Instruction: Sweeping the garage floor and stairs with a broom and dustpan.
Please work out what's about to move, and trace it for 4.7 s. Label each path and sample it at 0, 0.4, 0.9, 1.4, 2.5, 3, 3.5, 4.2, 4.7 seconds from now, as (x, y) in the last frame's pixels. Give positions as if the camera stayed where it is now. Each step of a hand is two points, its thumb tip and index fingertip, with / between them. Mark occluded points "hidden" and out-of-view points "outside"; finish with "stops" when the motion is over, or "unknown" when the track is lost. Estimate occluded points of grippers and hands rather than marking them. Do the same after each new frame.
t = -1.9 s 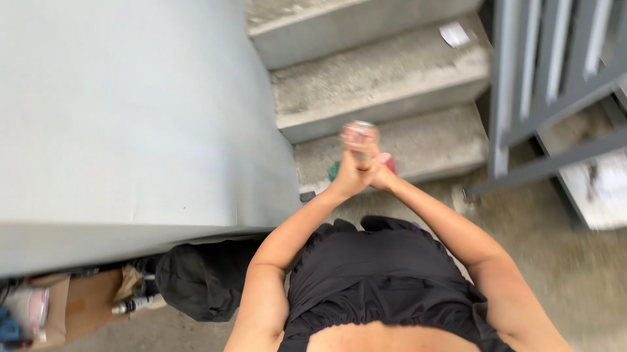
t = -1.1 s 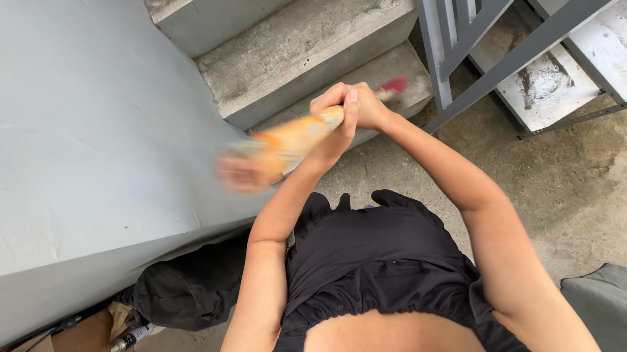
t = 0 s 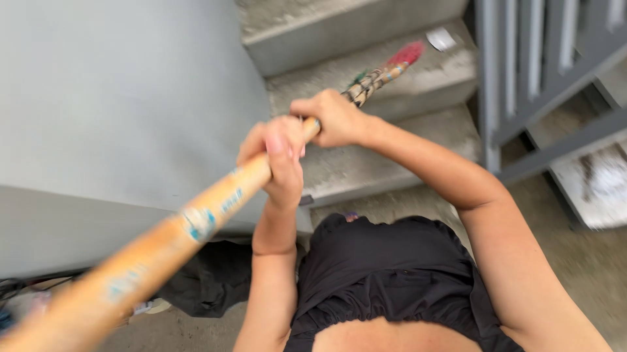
wooden-handled broom with red and green bristles: (306, 131) (275, 171) (323, 174) (377, 158) (333, 63) (291, 27) outside outside outside
left hand: (275, 139)/(280, 152) (286, 156)/(285, 164) (345, 159)/(338, 162) (397, 148)/(391, 151) (316, 73)/(307, 80) outside/(301, 6) outside outside outside
right hand: (301, 133)/(299, 119) (279, 155)/(282, 146) (332, 151)/(335, 138) (372, 128)/(379, 125) (322, 60)/(331, 62) (326, 18)/(336, 16) outside outside outside

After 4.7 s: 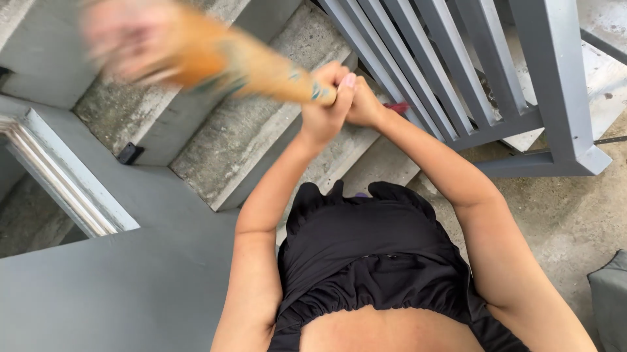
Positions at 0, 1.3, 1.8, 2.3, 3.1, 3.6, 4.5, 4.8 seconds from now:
wooden-handled broom with red and green bristles: (323, 94) (377, 56) (360, 76) (330, 77) (320, 98) (291, 117) (301, 112) (264, 125)
left hand: (346, 75)/(338, 92) (393, 55)/(376, 64) (366, 75)/(362, 79) (348, 67)/(338, 89) (332, 90)/(329, 111) (297, 112)/(295, 122) unknown
right hand: (329, 100)/(327, 93) (355, 65)/(354, 63) (347, 105)/(346, 89) (338, 102)/(333, 80) (338, 138)/(340, 132) (289, 129)/(288, 114) (338, 72)/(353, 90) (282, 97)/(292, 107)

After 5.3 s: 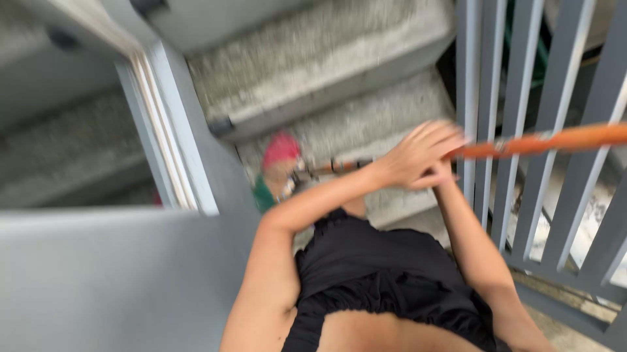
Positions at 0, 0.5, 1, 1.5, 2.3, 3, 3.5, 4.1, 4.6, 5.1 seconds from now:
wooden-handled broom with red and green bristles: (453, 154) (441, 169) (495, 259) (457, 265) outside (412, 301) outside (430, 338) outside (445, 328)
left hand: (453, 179)/(462, 136) (378, 177)/(388, 166) (446, 238)/(465, 231) (396, 220)/(416, 216) (411, 300)/(429, 308) (397, 254)/(414, 259) (423, 304)/(447, 314) (408, 284)/(423, 291) (430, 304)/(448, 313) (423, 289)/(428, 291)
right hand: (421, 147)/(417, 148) (531, 155)/(512, 168) outside/(590, 350) (552, 333)/(527, 335) outside outside outside outside outside outside

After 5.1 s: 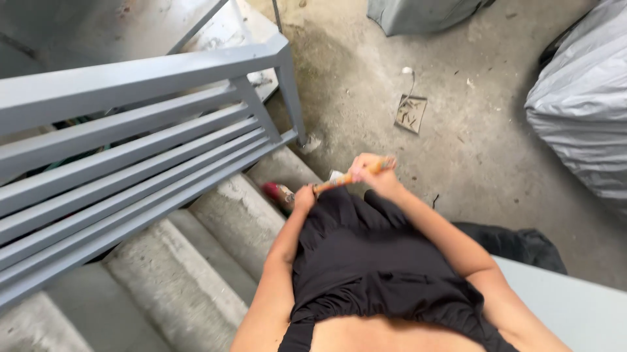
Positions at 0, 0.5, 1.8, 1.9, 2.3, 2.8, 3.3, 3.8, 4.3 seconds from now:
wooden-handled broom with red and green bristles: (333, 183) (359, 178) (416, 168) (426, 164) (401, 155) (376, 159) (397, 143) (380, 161) (419, 154)
left hand: (318, 192)/(317, 186) (345, 181)/(345, 173) (384, 166)/(384, 155) (385, 162)/(385, 153) (381, 162)/(385, 140) (390, 178)/(392, 156) (404, 175)/(400, 171) (391, 185)/(390, 178) (418, 184)/(415, 179)
right hand: (354, 172)/(358, 178) (380, 172)/(384, 176) (459, 178)/(465, 184) (478, 169)/(481, 177) (430, 153)/(430, 159) (386, 163)/(389, 164) (388, 164)/(397, 164) (384, 163)/(388, 164) (404, 175)/(412, 177)

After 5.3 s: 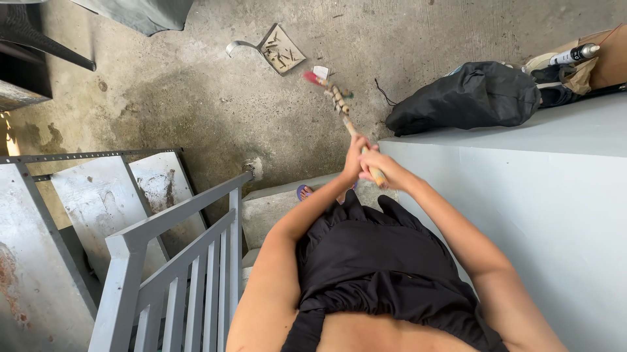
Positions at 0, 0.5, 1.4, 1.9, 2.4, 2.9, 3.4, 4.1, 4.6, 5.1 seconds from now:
wooden-handled broom with red and green bristles: (351, 128) (332, 165) (344, 154) (353, 105) (384, 98) (344, 107) (324, 74) (339, 94) (334, 87) (316, 53)
left hand: (375, 146)/(369, 146) (361, 164)/(358, 158) (367, 158)/(363, 153) (374, 121)/(371, 116) (405, 123)/(406, 115) (352, 122)/(355, 117) (341, 91)/(343, 86) (345, 94)/(347, 91) (324, 85)/(325, 81) (251, 50)/(245, 33)
right hand: (359, 176)/(365, 169) (341, 174)/(345, 171) (357, 166)/(364, 164) (356, 130)/(363, 128) (404, 135)/(413, 133) (325, 97)/(335, 102) (304, 61)/(317, 67) (368, 99)/(357, 107) (338, 81)/(331, 82) (314, 53)/(310, 48)

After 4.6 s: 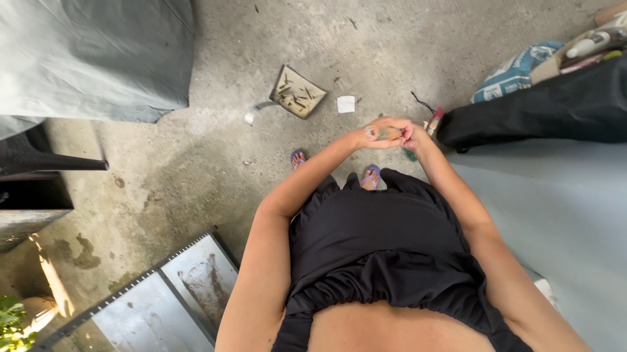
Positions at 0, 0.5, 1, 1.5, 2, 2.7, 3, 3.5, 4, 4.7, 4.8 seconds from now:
wooden-handled broom with red and green bristles: (400, 133) (359, 95) (418, 124) (390, 135) (410, 145) (412, 117) (380, 126) (392, 138) (374, 132) (440, 60) (444, 35)
metal dustpan with upright handle: (296, 93) (296, 93) (296, 93) (296, 93) (289, 90) (298, 109) (300, 111) (306, 112) (303, 112) (302, 87) (303, 80)
white paper scrap: (346, 104) (346, 104) (346, 104) (346, 104) (346, 104) (346, 104) (346, 104) (311, 123) (309, 123) (308, 101) (309, 95)
left hand: (402, 143)/(401, 138) (278, 114)/(266, 96) (274, 126)/(258, 116) (255, 118)/(244, 99) (265, 102)/(256, 102) (277, 109)/(271, 108) (284, 110)/(278, 107) (283, 113)/(277, 110) (281, 114)/(275, 112) (283, 84)/(278, 84) (288, 72)/(283, 73)
right hand: (393, 119)/(382, 121) (357, 95)/(350, 90) (399, 112)/(401, 114) (368, 119)/(369, 115) (391, 126)/(395, 124) (387, 102)/(386, 92) (360, 112)/(362, 100) (365, 131)/(358, 114) (350, 123)/(346, 111) (412, 49)/(412, 29) (419, 24)/(417, 15)

